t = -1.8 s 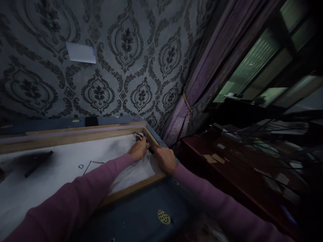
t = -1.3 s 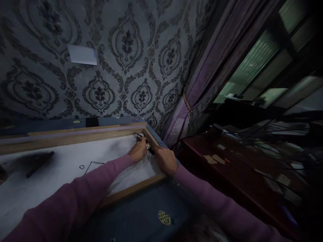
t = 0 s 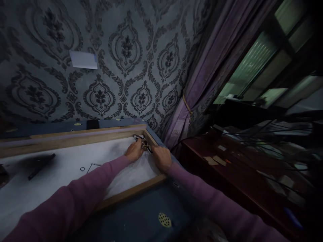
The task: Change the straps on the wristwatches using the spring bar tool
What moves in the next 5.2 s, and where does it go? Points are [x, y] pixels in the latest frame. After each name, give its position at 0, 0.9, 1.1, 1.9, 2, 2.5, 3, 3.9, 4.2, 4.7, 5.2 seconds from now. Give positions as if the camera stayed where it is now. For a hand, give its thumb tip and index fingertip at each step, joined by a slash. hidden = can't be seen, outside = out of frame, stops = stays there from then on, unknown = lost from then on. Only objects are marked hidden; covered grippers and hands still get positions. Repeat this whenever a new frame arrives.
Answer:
left hand: [143, 149]/[143, 145] [133, 162]/[134, 162] [111, 179]/[107, 184] [77, 159]/[75, 163] [73, 158]/[72, 161] [68, 159]/[69, 158] [73, 165]/[75, 165] [8, 170]/[18, 167] outside outside outside
right hand: [151, 156]/[152, 150] [148, 158]/[150, 163] [133, 173]/[136, 177] [83, 191]/[87, 191] [84, 190]/[87, 192] [83, 185]/[88, 194] [83, 186]/[90, 194] unknown

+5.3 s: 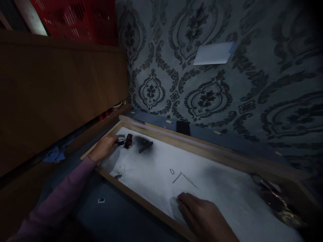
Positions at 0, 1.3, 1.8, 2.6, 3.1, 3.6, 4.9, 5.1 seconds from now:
watch with brown leather strap: [129, 141] hidden [172, 162] [175, 165] [174, 165] [172, 163] [163, 135] [162, 134]
silver spring bar tool: [190, 181] [190, 181] [190, 181] [191, 182] [194, 178] [203, 178] [188, 191] [184, 193]
right hand: [180, 200]/[181, 213] [206, 189]/[203, 194] [206, 187]/[200, 188] [206, 193]/[197, 186] [202, 180]/[202, 182] [210, 182]/[210, 183] [197, 188]/[199, 197] [193, 190]/[194, 198]

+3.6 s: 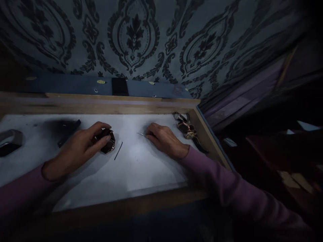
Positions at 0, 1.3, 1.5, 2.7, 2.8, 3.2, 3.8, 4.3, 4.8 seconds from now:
watch with brown leather strap: [106, 141] [66, 109] [61, 108] hidden hidden [93, 128] [109, 144] [116, 149] [118, 150]
silver spring bar tool: [143, 134] [132, 156] [129, 159] stops
left hand: [111, 138]/[112, 131] [59, 94]/[66, 94] [53, 93]/[61, 92] unknown
right hand: [148, 136]/[148, 137] [136, 152]/[139, 158] [132, 156]/[135, 161] [185, 169]/[177, 167] [184, 171]/[175, 169] [172, 173]/[152, 165] [122, 144]/[116, 133] [116, 149]/[114, 144] [119, 147]/[116, 140]

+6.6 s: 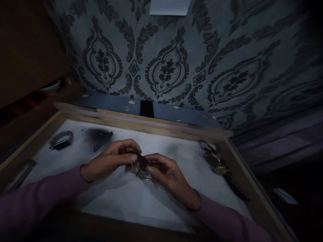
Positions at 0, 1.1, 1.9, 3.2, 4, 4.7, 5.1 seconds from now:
watch with brown leather strap: [143, 165] [141, 172] [142, 172] [145, 172] [144, 175] stops
left hand: [141, 157]/[141, 156] [144, 180]/[143, 174] [143, 173]/[139, 173] [142, 169]/[141, 169] [146, 174]/[140, 176] [143, 173]/[141, 173] [146, 171]/[144, 172]
right hand: [146, 168]/[142, 160] [139, 183]/[147, 181] [147, 171]/[150, 174] [148, 169]/[150, 169] [142, 170]/[145, 167] [147, 169]/[151, 171] [147, 167]/[150, 170]

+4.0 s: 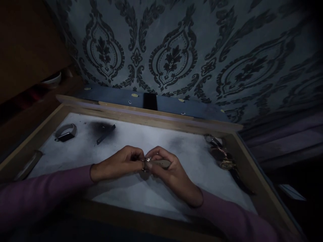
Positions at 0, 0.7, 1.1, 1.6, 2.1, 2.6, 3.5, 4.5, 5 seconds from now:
watch with brown leather strap: [147, 167] [148, 168] [147, 166] [148, 167] [149, 165] [149, 163] [147, 165] [147, 161] [149, 160]
left hand: [148, 166]/[142, 168] [145, 165]/[144, 165] [148, 163]/[147, 164] [148, 163]/[147, 163] [147, 162]/[145, 162] [147, 162]/[147, 159] [135, 164]/[139, 165] [144, 159]/[145, 159] [148, 156]/[145, 155]
right hand: [145, 162]/[147, 160] [150, 161]/[154, 163] [149, 160]/[152, 162] [151, 161]/[154, 162] [150, 159]/[145, 159] [150, 157]/[149, 162] [142, 162]/[143, 167] [147, 156]/[143, 147] [145, 162]/[144, 148]

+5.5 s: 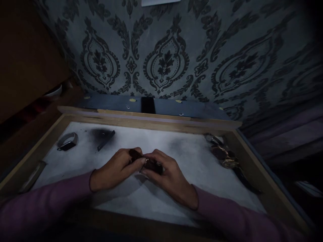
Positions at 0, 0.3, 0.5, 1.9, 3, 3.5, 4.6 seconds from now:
watch with brown leather strap: [145, 163] [145, 166] [144, 164] [147, 170] [146, 170] [143, 169] [143, 163]
left hand: [148, 161]/[142, 169] [148, 162]/[140, 172] [146, 157]/[141, 171] [149, 172]/[150, 167] [144, 170]/[152, 170] [145, 162]/[142, 162] [152, 171]/[149, 163]
right hand: [143, 168]/[140, 162] [146, 169]/[146, 171] [149, 170]/[147, 171] [147, 158]/[138, 159] [148, 171]/[134, 162] [144, 166]/[138, 148] [143, 162]/[142, 146]

